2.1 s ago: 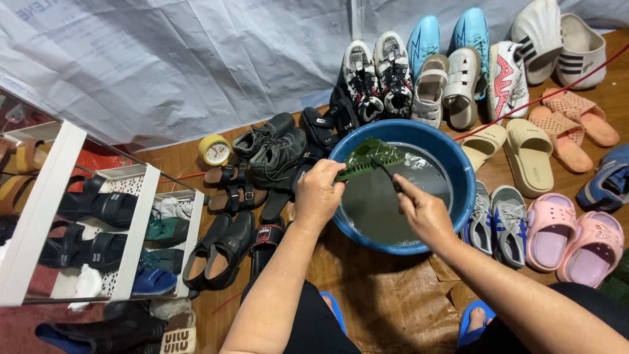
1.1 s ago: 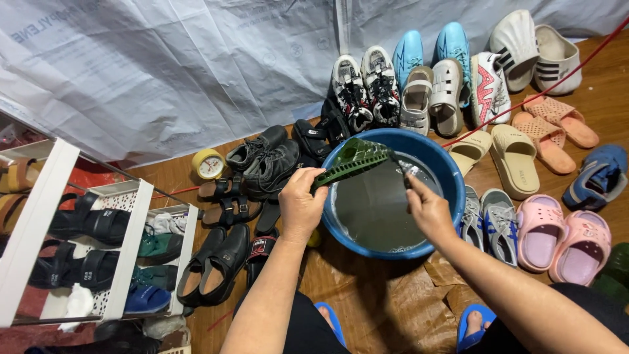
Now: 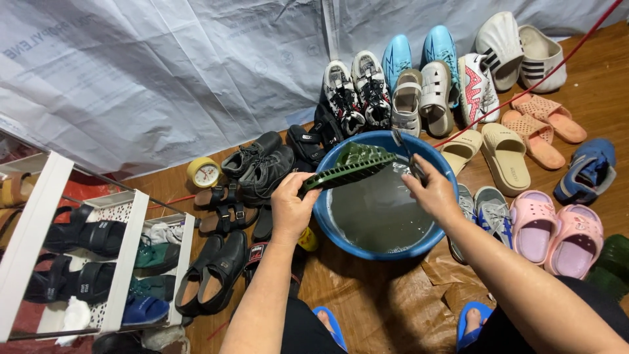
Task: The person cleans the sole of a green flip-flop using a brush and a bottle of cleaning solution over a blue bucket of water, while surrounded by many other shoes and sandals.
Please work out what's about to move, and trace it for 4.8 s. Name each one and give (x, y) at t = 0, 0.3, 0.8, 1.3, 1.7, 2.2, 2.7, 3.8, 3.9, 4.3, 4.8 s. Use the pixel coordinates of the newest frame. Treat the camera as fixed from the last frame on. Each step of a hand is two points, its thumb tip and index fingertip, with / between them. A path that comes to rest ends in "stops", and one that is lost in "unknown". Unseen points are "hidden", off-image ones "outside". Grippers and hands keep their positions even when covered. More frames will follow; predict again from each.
green ribbed slide sandal: (351, 168) (360, 171) (359, 183) (353, 174) (348, 166) (350, 170) (353, 170) (354, 171) stops
dark long-handled scrubbing brush: (408, 154) (404, 148) (384, 171) (395, 161) (407, 163) (403, 160) (405, 158) (361, 196) (367, 189) (381, 180) (389, 182)
left hand: (320, 186)/(318, 176) (323, 190)/(322, 178) (338, 210)/(332, 181) (335, 196)/(329, 182) (332, 193)/(322, 186) (339, 195)/(327, 190) (341, 197)/(329, 191) (342, 191)/(335, 189) (344, 191)/(335, 190) (342, 192)/(338, 192) (338, 191)/(336, 191)
right hand: (402, 180)/(411, 156) (403, 177)/(410, 151) (399, 188)/(400, 178) (402, 186)/(410, 153) (420, 186)/(411, 159) (413, 187)/(405, 161) (417, 181)/(408, 160) (377, 222)/(363, 191) (382, 213)/(368, 182) (388, 204)/(375, 176) (396, 201)/(384, 174)

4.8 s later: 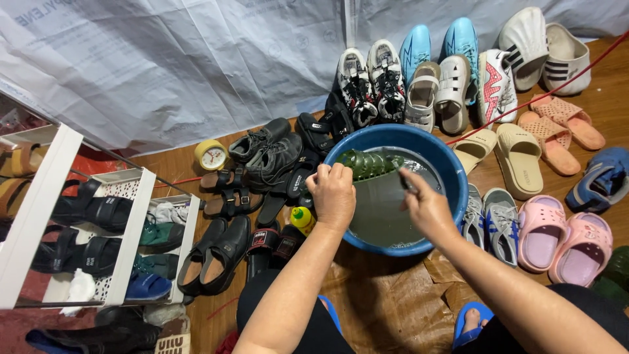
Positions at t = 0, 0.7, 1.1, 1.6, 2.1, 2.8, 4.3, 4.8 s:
green ribbed slide sandal: (362, 166) (365, 164) (375, 172) (392, 175) (367, 168) (370, 168) (359, 175) (352, 165)
dark long-handled scrubbing brush: (402, 177) (406, 162) (426, 153) (406, 155) (408, 173) (392, 175) (407, 171) (400, 189)
left hand: (348, 182)/(346, 182) (352, 183)/(344, 184) (365, 180)/(368, 188) (383, 160)/(375, 172) (354, 146)/(351, 169) (349, 160)/(365, 163) (383, 185)/(377, 178) (363, 167)/(348, 159)
right hand: (408, 196)/(398, 168) (414, 187)/(409, 162) (417, 177)/(417, 176) (413, 188)/(410, 197) (421, 203)/(410, 173) (407, 208)/(395, 178) (414, 193)/(406, 167) (414, 215)/(404, 188)

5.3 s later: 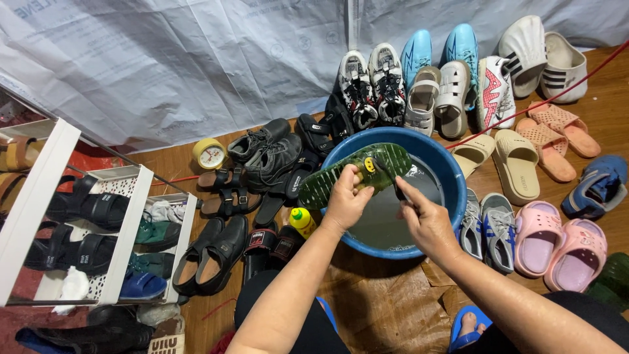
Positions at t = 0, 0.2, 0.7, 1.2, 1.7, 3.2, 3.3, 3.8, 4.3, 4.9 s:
green ribbed slide sandal: (356, 174) (355, 174) (372, 173) (357, 167) (352, 165) (369, 174) (371, 176) (361, 163) (348, 162) (353, 165)
dark long-handled scrubbing brush: (394, 179) (396, 172) (401, 175) (396, 189) (393, 195) (393, 180) (400, 175) (411, 171) (388, 182) (393, 176)
left hand: (376, 188)/(366, 174) (373, 194)/(372, 182) (382, 187)/(374, 167) (366, 176)/(352, 161) (351, 169)/(340, 162) (372, 197)/(376, 166) (373, 197)/(377, 168) (383, 187)/(377, 162) (375, 178)/(369, 179) (377, 181)/(372, 184)
right hand: (404, 207)/(395, 179) (412, 195)/(400, 170) (410, 202)/(403, 173) (412, 220)/(402, 191) (412, 222)/(399, 196) (411, 206)/(399, 182) (415, 199)/(406, 175) (418, 197)/(411, 169) (401, 211)/(390, 179) (397, 207)/(386, 173)

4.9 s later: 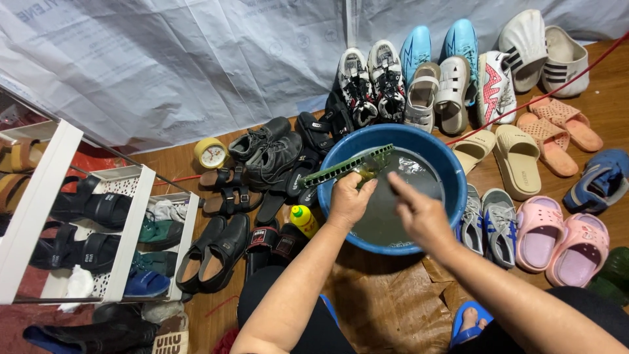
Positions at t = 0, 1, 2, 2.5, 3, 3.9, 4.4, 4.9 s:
green ribbed slide sandal: (351, 166) (350, 176) (344, 171) (344, 167) (345, 166) (364, 182) (380, 199) (378, 197)
dark long-handled scrubbing brush: (390, 177) (372, 180) (396, 172) (409, 169) (405, 170) (397, 180) (408, 171) (409, 182)
left hand: (375, 181)/(370, 185) (379, 190)/(375, 196) (372, 184)/(363, 191) (368, 182)/(363, 185) (361, 181)/(361, 178) (372, 216)/(363, 207) (377, 232)/(376, 224) (374, 230)/(380, 215)
right hand: (394, 208)/(383, 174) (382, 205)/(372, 179) (406, 197)/(397, 171) (415, 196)/(410, 170) (414, 197)/(409, 172) (422, 189)/(401, 180) (435, 177)/(415, 171) (434, 185)/(412, 185)

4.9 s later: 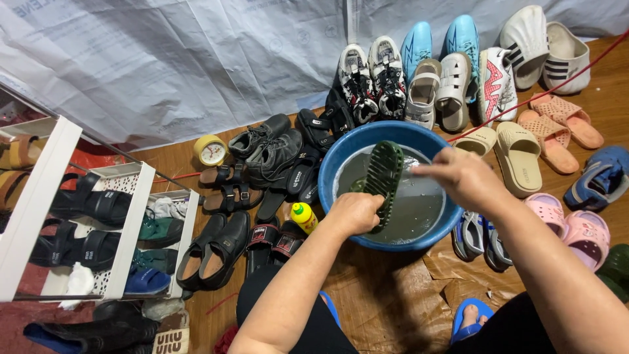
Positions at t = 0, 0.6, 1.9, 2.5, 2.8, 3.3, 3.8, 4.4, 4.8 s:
green ribbed slide sandal: (379, 186) (372, 176) (372, 174) (369, 172) (369, 169) (371, 171) (373, 174) (372, 171) (375, 176)
dark long-handled scrubbing brush: (410, 170) (416, 156) (398, 179) (406, 176) (407, 175) (415, 152) (395, 172) (388, 183) (407, 158)
left hand: (375, 218)/(381, 203) (376, 196)/(375, 203) (375, 196)/(375, 201) (371, 193)/(372, 198) (372, 191)/(372, 197) (374, 194)/(375, 200) (375, 196)/(375, 201) (374, 195)/(374, 200) (379, 200)/(378, 205)
right hand: (434, 173)/(412, 173) (441, 178)/(419, 162) (412, 188)/(398, 183) (424, 185)/(412, 183) (425, 186)/(411, 181) (436, 169)/(421, 155) (414, 184)/(400, 178) (411, 191)/(395, 188) (426, 172)/(408, 160)

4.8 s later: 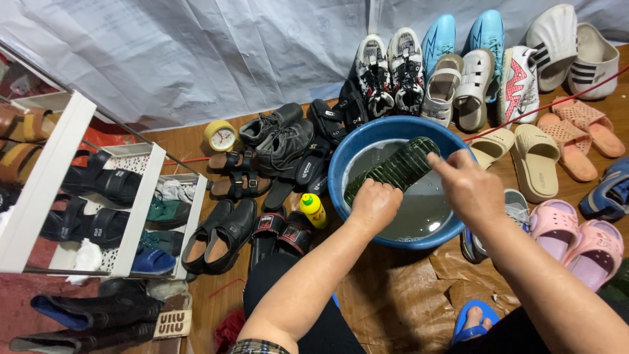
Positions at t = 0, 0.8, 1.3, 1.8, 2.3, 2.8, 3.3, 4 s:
green ribbed slide sandal: (391, 172) (403, 178) (421, 163) (400, 175) (406, 195) (404, 193) (407, 192) (397, 183)
dark long-handled scrubbing brush: (429, 155) (452, 149) (500, 130) (475, 157) (424, 181) (419, 203) (413, 171) (418, 185)
left hand: (393, 196)/(392, 201) (391, 203)/(393, 211) (392, 177)/(375, 149) (380, 172)/(364, 170) (392, 182)/(373, 167) (387, 179)/(371, 162) (393, 180)/(376, 163) (379, 171)/(361, 159)
right hand: (446, 171)/(429, 157) (444, 165)/(463, 154) (468, 155)/(488, 156) (471, 174)/(493, 161) (436, 194)/(433, 193) (444, 223)/(437, 222) (426, 186)/(423, 186) (437, 202)/(430, 204)

